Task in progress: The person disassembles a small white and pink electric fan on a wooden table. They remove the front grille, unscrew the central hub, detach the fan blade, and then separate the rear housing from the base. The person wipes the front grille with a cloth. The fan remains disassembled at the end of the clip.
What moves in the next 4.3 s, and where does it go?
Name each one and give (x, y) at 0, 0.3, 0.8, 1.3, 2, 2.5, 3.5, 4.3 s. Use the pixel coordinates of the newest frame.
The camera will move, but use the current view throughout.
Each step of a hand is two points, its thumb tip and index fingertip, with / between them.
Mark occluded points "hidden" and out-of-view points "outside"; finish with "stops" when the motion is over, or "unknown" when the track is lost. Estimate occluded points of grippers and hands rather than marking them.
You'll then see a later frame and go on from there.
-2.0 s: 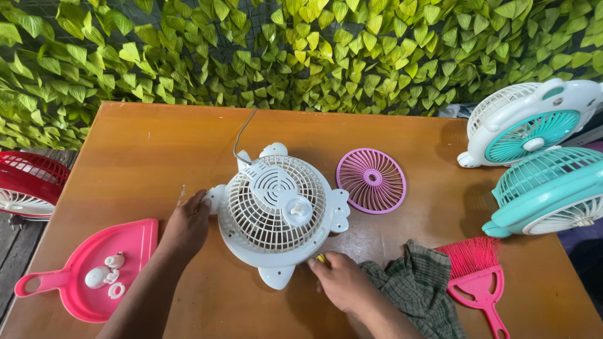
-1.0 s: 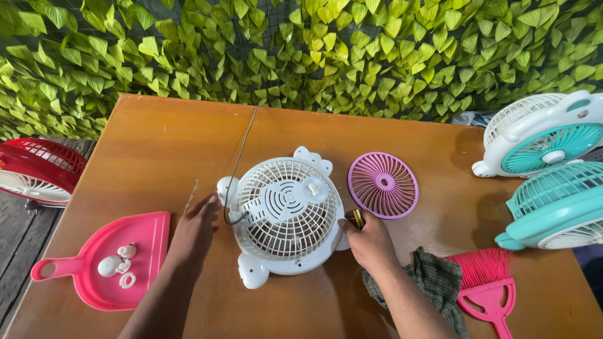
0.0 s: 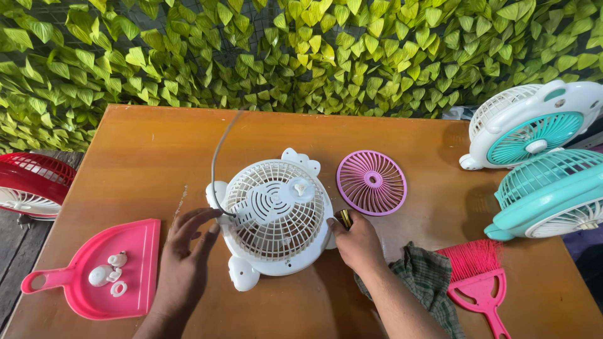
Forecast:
yellow and black screwdriver: (346, 218) (347, 219) (345, 214) (373, 206) (333, 262) (311, 265) (293, 257) hidden
left hand: (210, 228)/(213, 213) (196, 208)/(206, 202) (213, 220)/(221, 206) (217, 226)/(231, 218) (216, 228)/(227, 221) (216, 228)/(228, 221) (217, 231)/(228, 219) (216, 233)/(227, 218)
right hand: (332, 221)/(338, 219) (330, 220)/(336, 222) (328, 217)/(333, 212) (362, 205)/(359, 214) (324, 265)/(328, 255) (302, 269)/(308, 259) (304, 262)/(314, 256) (301, 270)/(312, 260)

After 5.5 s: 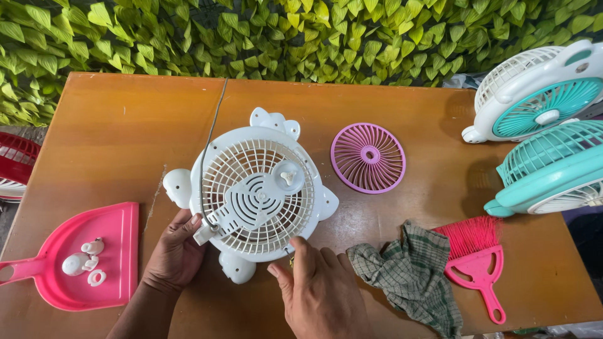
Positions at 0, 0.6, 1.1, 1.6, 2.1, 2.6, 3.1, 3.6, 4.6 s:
white fan rear housing with domed grille: (256, 195) (264, 193) (260, 191) (255, 193) (253, 193) (252, 200) (243, 209) (243, 209) (258, 196)
yellow and black screwdriver: (291, 258) hidden hidden (292, 257) (288, 246) hidden hidden hidden (378, 196)
left hand: (197, 216)/(208, 202) (197, 223)/(208, 204) (193, 223)/(203, 205) (193, 220)/(204, 204) (194, 214)/(208, 202) (193, 219)/(197, 210) (208, 297)/(202, 268) (211, 293)/(201, 264) (249, 270)/(214, 249)
right hand: (279, 269)/(294, 243) (291, 283)/(294, 242) (298, 280)/(299, 242) (308, 270)/(312, 247) (299, 252)/(294, 234) (289, 253)/(294, 237) (276, 266)/(268, 239) (271, 257)/(282, 240) (385, 199)/(379, 197)

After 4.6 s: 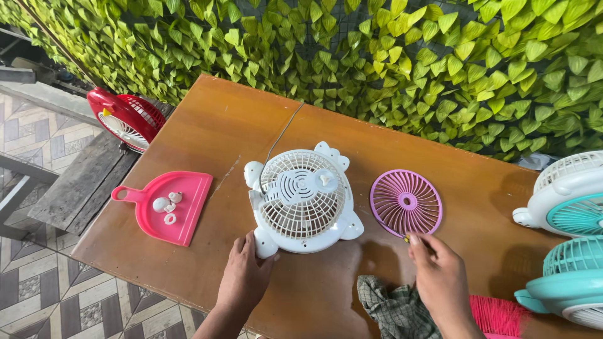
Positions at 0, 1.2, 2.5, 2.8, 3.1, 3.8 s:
yellow and black screwdriver: (408, 238) (392, 264) stops
left hand: (274, 258)/(254, 231) (255, 251)/(228, 226) (340, 246)/(328, 236) (338, 248)/(328, 238) (333, 251)/(327, 240) (245, 245)/(229, 225)
right hand: (410, 239)/(405, 236) (323, 252)/(332, 250) (346, 223)/(331, 223) (348, 225)/(331, 226) (344, 227)/(326, 226) (346, 226)/(352, 218)

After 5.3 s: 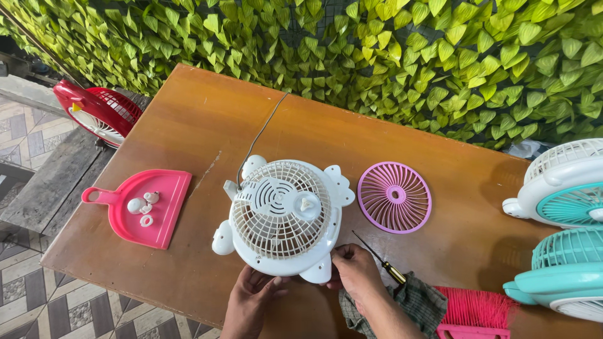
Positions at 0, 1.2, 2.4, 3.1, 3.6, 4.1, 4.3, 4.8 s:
white fan rear housing with domed grille: (283, 215) (284, 206) (287, 198) (285, 197) (283, 199) (282, 207) (285, 207) (277, 212)
left hand: (276, 278)/(267, 258) (298, 277)/(303, 278) (310, 278)/(313, 268) (260, 252)/(272, 259) (240, 238)/(255, 244) (239, 242)/(230, 232) (243, 246)/(232, 232) (238, 253)/(244, 248)
right hand: (332, 250)/(332, 258) (325, 246)/(325, 256) (325, 257)/(326, 258) (324, 252)/(323, 260) (312, 263)/(314, 273) (304, 266)/(307, 268) (306, 262)/(309, 264) (288, 271)/(292, 270)

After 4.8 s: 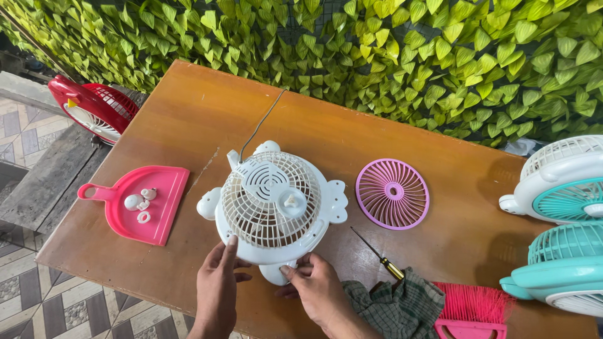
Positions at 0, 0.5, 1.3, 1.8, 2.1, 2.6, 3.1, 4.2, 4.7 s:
white fan rear housing with domed grille: (273, 205) (274, 205) (265, 215) (266, 215) (265, 214) (263, 211) (262, 213) (261, 215) (245, 208)
white spoked fan front frame: hidden hidden hidden hidden hidden hidden hidden (281, 234) (309, 242)
left hand: (234, 245)/(241, 241) (232, 239)/(238, 231) (211, 230)/(217, 218) (214, 232)/(220, 219) (214, 232)/(218, 218) (206, 214)/(213, 203) (203, 216)/(211, 205) (196, 219)/(204, 208) (180, 216)/(190, 203)
right hand: (284, 264)/(288, 263) (332, 192)/(341, 179) (328, 205)/(320, 207) (326, 205)/(324, 211) (325, 204)/(321, 213) (329, 220)/(316, 224) (328, 223)/(313, 218) (334, 224)/(321, 224) (362, 248)/(359, 246)

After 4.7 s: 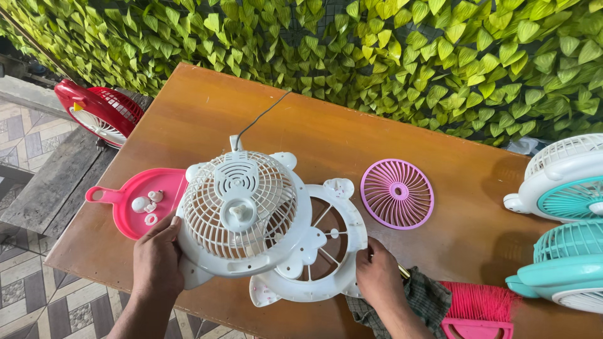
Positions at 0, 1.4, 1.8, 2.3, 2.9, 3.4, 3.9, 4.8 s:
white fan rear housing with domed grille: (241, 210) (311, 226) (318, 201) (304, 155) (305, 154) (306, 157) (301, 157) (296, 160)
white spoked fan front frame: (307, 243) (300, 264) (289, 261) (259, 269) (255, 271) (250, 277) stops
left hand: (175, 218)/(186, 205) (232, 234)/(233, 224) (240, 277)/(226, 262) (204, 292)/(196, 279) (199, 294)/(194, 282) (194, 295)/(192, 284) stops
right hand: (360, 248)/(357, 247) (377, 229)/(366, 224) (382, 212)/(368, 206) (352, 164)/(346, 161) (347, 165)/(343, 179) (343, 177)/(355, 175) (341, 186)/(349, 179) (448, 325)/(453, 312)

